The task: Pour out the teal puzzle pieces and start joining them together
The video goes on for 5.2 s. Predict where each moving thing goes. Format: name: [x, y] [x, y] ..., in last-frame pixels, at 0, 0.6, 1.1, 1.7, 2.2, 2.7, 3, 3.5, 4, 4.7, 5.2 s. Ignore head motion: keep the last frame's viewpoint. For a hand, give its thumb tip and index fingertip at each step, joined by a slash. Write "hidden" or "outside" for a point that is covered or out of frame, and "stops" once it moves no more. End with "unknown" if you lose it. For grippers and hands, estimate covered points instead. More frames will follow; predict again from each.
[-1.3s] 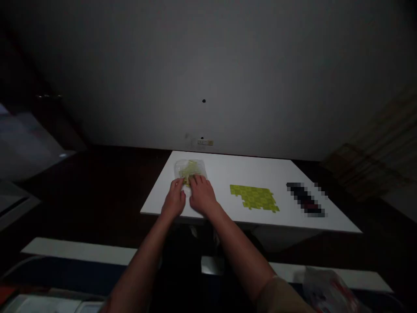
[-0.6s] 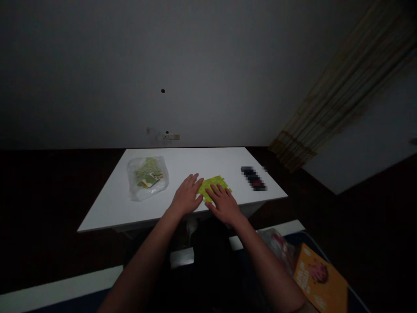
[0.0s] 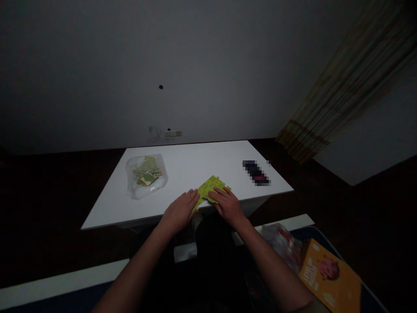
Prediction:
yellow-green puzzle pieces: [210, 191] [211, 193] [213, 198] [206, 189] [207, 193] [206, 201] [207, 201] [215, 192] [204, 191] [154, 213] [137, 184]
left hand: [194, 209]/[201, 198] [208, 209]/[210, 194] [204, 201]/[212, 191] [203, 195]/[209, 185] [205, 203]/[207, 192] [199, 208]/[205, 200] [200, 206]/[206, 200] [208, 206]/[212, 198] [196, 188]/[201, 187] [138, 197]/[144, 192] [138, 197]/[141, 180]
right hand: [215, 202]/[206, 197] [221, 187]/[216, 184] [218, 209]/[215, 194] [209, 193]/[205, 185] [216, 202]/[209, 197] [215, 201]/[206, 195] [213, 209]/[207, 194] [224, 188]/[223, 186] [216, 186]/[217, 183] [168, 211]/[160, 208] [144, 182]/[143, 182]

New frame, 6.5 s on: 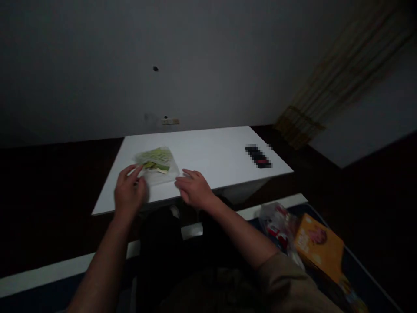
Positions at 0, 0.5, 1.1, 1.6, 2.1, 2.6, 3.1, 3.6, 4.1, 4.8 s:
clear plastic bag of yellow-green pieces: [156, 164] [155, 165] [155, 165] [155, 165] [150, 179] [212, 227] [269, 271] hidden hidden hidden
clear plastic bag: hidden [272, 272] [288, 264] [197, 164] [197, 163] [197, 163] [197, 163] [197, 163] [198, 159] [199, 158]
teal puzzle pieces: hidden hidden [290, 257] [198, 161] [200, 159] [200, 159] [200, 159] [200, 159] [200, 159] [210, 154]
left hand: [143, 179]/[146, 171] [176, 199]/[176, 194] [167, 191]/[159, 179] [154, 183]/[156, 175] [134, 188]/[138, 181] [225, 253]/[243, 250] [204, 206]/[211, 208] [201, 202]/[207, 201] [203, 166]/[203, 152] [209, 164]/[208, 152]
right hand: [183, 191]/[176, 187] [272, 253]/[264, 249] [273, 209]/[276, 204] [205, 151]/[202, 152] [187, 242]/[181, 216] [211, 238]/[202, 219] [273, 275]/[264, 264] [245, 232]/[241, 229] [218, 156]/[216, 151] [218, 157]/[215, 157]

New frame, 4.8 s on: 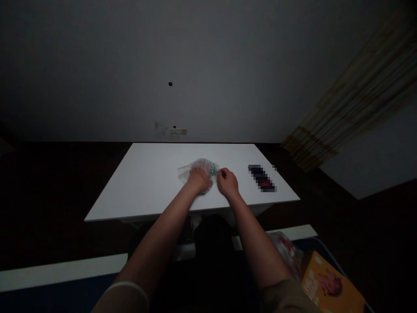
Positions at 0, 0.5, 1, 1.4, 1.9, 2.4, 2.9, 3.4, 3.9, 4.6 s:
clear plastic bag: [201, 172] [200, 173] [200, 171] [199, 172] [199, 173] [200, 172] [203, 177] [210, 172] [214, 167] [207, 171]
teal puzzle pieces: [211, 170] [212, 171] [206, 168] [206, 167] [205, 167] [207, 172] [208, 178] [213, 191] [186, 174] [182, 174]
left hand: [210, 179]/[211, 167] [214, 176]/[211, 165] [213, 172]/[215, 163] [211, 171]/[213, 164] [209, 174]/[211, 165] [209, 170]/[213, 164] [208, 180]/[214, 170] [210, 194]/[218, 185] [186, 180]/[193, 170] [182, 181]/[188, 170]
right hand: [219, 173]/[217, 173] [219, 175]/[217, 175] [219, 175]/[217, 174] [221, 174]/[219, 174] [222, 174]/[220, 174] [217, 175]/[218, 166] [219, 174]/[217, 175] [227, 171]/[223, 172] [235, 171]/[232, 165] [225, 172]/[224, 170]

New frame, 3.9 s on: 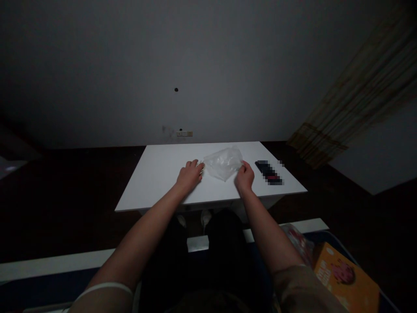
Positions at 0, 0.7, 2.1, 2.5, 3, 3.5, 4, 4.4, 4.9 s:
clear plastic bag: [223, 163] [217, 167] [222, 150] [159, 133] [158, 152] [158, 165] [155, 152] stops
teal puzzle pieces: [199, 170] [195, 171] [197, 174] [197, 174] [198, 175] [199, 176] [199, 175] [199, 174] [207, 174]
left hand: [198, 176]/[204, 167] [194, 177]/[199, 167] [195, 180]/[200, 171] [197, 181]/[202, 172] [199, 178]/[202, 172] [200, 181]/[199, 173] [199, 181]/[199, 170] [199, 181]/[202, 172] [207, 182]/[210, 170]
right hand: [242, 166]/[240, 161] [233, 168]/[232, 166] [224, 156]/[232, 148] [173, 142]/[174, 129] unknown

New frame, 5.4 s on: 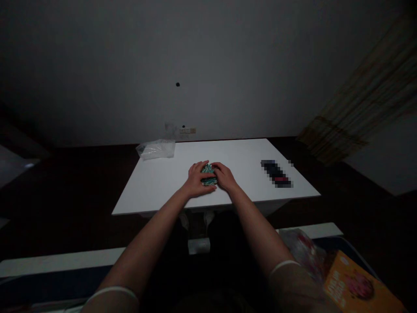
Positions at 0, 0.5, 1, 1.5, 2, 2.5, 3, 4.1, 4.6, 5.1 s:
teal puzzle pieces: [208, 175] [205, 176] [204, 173] [200, 172] [203, 172] [205, 172] [201, 173] [200, 172] [207, 168] [204, 170]
left hand: [213, 189]/[213, 178] [194, 169]/[196, 159] [200, 171]/[200, 165] [181, 169]/[180, 161] [191, 177]/[192, 168] [192, 175]/[196, 173] [188, 172]/[192, 171] [193, 175]/[193, 169] [207, 172]/[208, 169] [199, 160]/[200, 161]
right hand: [215, 170]/[209, 167] [215, 168]/[210, 164] [204, 179]/[201, 168] [216, 173]/[211, 165] [216, 172]/[214, 165] [216, 172]/[214, 164] [205, 180]/[204, 167] [208, 174]/[209, 163] [215, 172]/[209, 169] [217, 170]/[213, 166]

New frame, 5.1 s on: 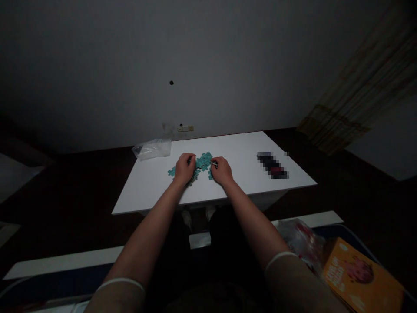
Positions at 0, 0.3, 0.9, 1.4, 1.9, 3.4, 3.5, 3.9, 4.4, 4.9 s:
left hand: [194, 157]/[196, 158] [185, 151]/[187, 154] [177, 172]/[179, 170] [181, 187]/[182, 180] [175, 183]/[179, 179] [188, 185]/[188, 175] [188, 185]/[188, 175] [188, 185]/[188, 175] [188, 185]/[188, 176] [193, 187]/[189, 174]
right hand: [213, 166]/[209, 162] [214, 166]/[211, 162] [211, 167]/[209, 164] [196, 180]/[188, 175] [219, 157]/[217, 154] [207, 152]/[212, 154] [211, 152]/[215, 154] [202, 163]/[207, 166] [227, 158]/[224, 155] [238, 170]/[232, 158]

